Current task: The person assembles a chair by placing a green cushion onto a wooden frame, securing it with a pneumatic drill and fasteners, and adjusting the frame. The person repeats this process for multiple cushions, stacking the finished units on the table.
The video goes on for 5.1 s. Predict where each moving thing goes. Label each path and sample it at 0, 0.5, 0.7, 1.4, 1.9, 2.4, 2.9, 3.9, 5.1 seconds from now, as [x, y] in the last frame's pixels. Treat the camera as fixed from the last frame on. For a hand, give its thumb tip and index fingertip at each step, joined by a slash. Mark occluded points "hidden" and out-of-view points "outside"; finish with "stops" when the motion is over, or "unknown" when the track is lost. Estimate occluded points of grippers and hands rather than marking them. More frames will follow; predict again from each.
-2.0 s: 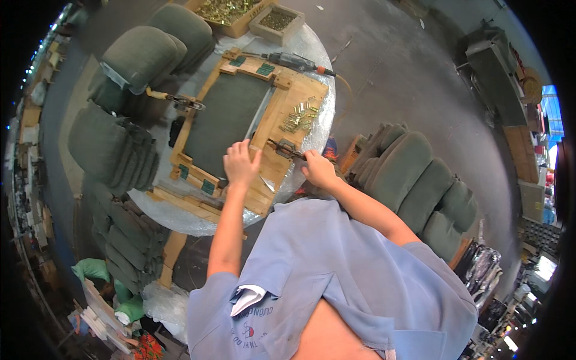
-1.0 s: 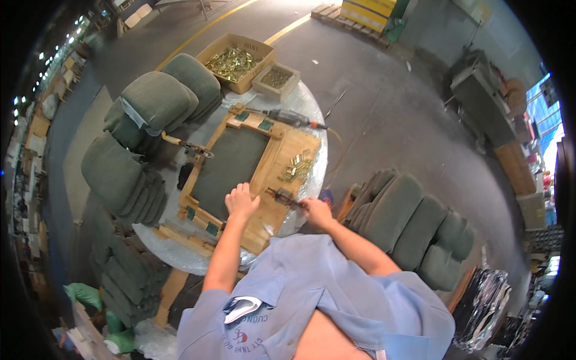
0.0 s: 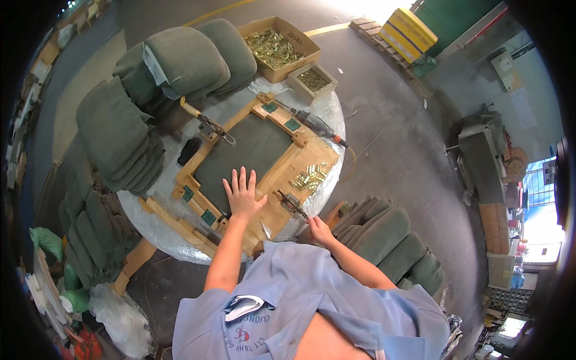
small toggle clamp with red handle: [293, 205] [283, 195] [276, 191] [277, 189] [280, 195] [279, 196] [282, 201] stops
left hand: [264, 199]/[253, 172] [265, 199]/[253, 174] [263, 201]/[253, 174] [251, 183]/[240, 170] [208, 169]/[195, 163] [210, 168]/[196, 160] [210, 171]/[196, 163] [211, 166]/[200, 160] [191, 222]/[176, 235]
right hand: [307, 219]/[308, 224] [280, 190]/[285, 192] [270, 182]/[276, 183] [270, 179]/[276, 179] [273, 181]/[279, 185] [270, 188]/[279, 188] [236, 120]/[237, 114] [188, 117]/[196, 103] [186, 109]/[194, 91]

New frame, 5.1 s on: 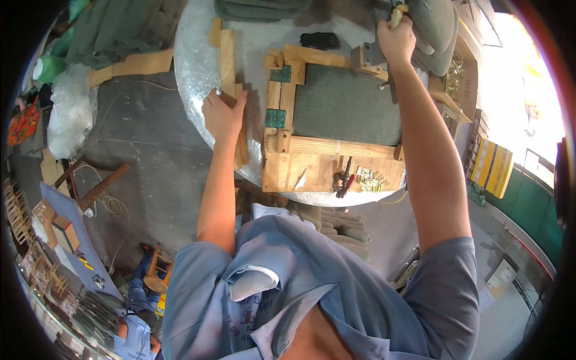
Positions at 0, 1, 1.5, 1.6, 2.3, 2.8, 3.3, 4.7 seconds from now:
long wooden bar with drilled holes: [229, 94] [348, 104] [354, 83] [354, 82] [351, 81] [361, 84] [365, 80] [355, 80]
large toggle clamp with yellow handle: [387, 52] [395, 73] [388, 62] [386, 62] [395, 48] [401, 69] [404, 64] [391, 58]
left hand: [245, 94]/[215, 89] [368, 111]/[352, 95] [376, 87]/[353, 78] [378, 88]/[354, 79] [368, 85]/[357, 76] [373, 83]/[364, 77] [381, 82]/[369, 77] [390, 99]/[380, 72]
right hand: [381, 20]/[399, 19] [387, 10]/[398, 15] [389, 7]/[393, 17] [388, 4]/[391, 14] outside/[402, 1] [417, 9]/[413, 21] [421, 10]/[413, 21] [413, 11]/[414, 22]

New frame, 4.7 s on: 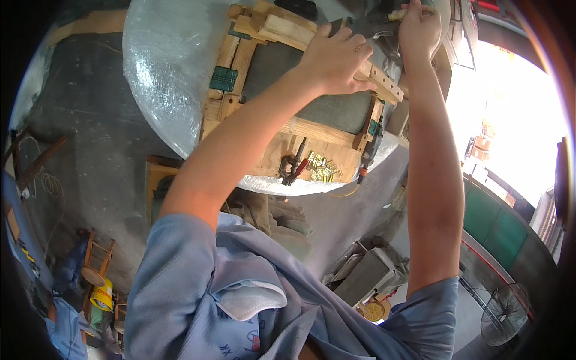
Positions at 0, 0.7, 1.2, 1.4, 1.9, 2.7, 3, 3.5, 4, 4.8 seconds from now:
long wooden bar with drilled holes: [328, 49] [333, 50] [329, 53] [328, 55] [327, 53] [326, 54] [322, 54] [327, 55] [319, 60] [320, 55]
large toggle clamp with yellow handle: [383, 29] [384, 27] [382, 25] [383, 25] [382, 23] [372, 24] [368, 34] [367, 38] [367, 42] [372, 51]
left hand: [364, 76]/[359, 46] [344, 73]/[350, 49] [345, 75]/[348, 50] [345, 74]/[348, 49] [343, 75]/[346, 49] [342, 74]/[344, 49] [343, 76]/[345, 53] [346, 76]/[348, 53] [340, 80]/[340, 59] [337, 73]/[347, 51]
right hand: outside/[410, 7] outside/[410, 5] outside/[405, 1] outside outside/[394, 3] outside outside outside outside outside

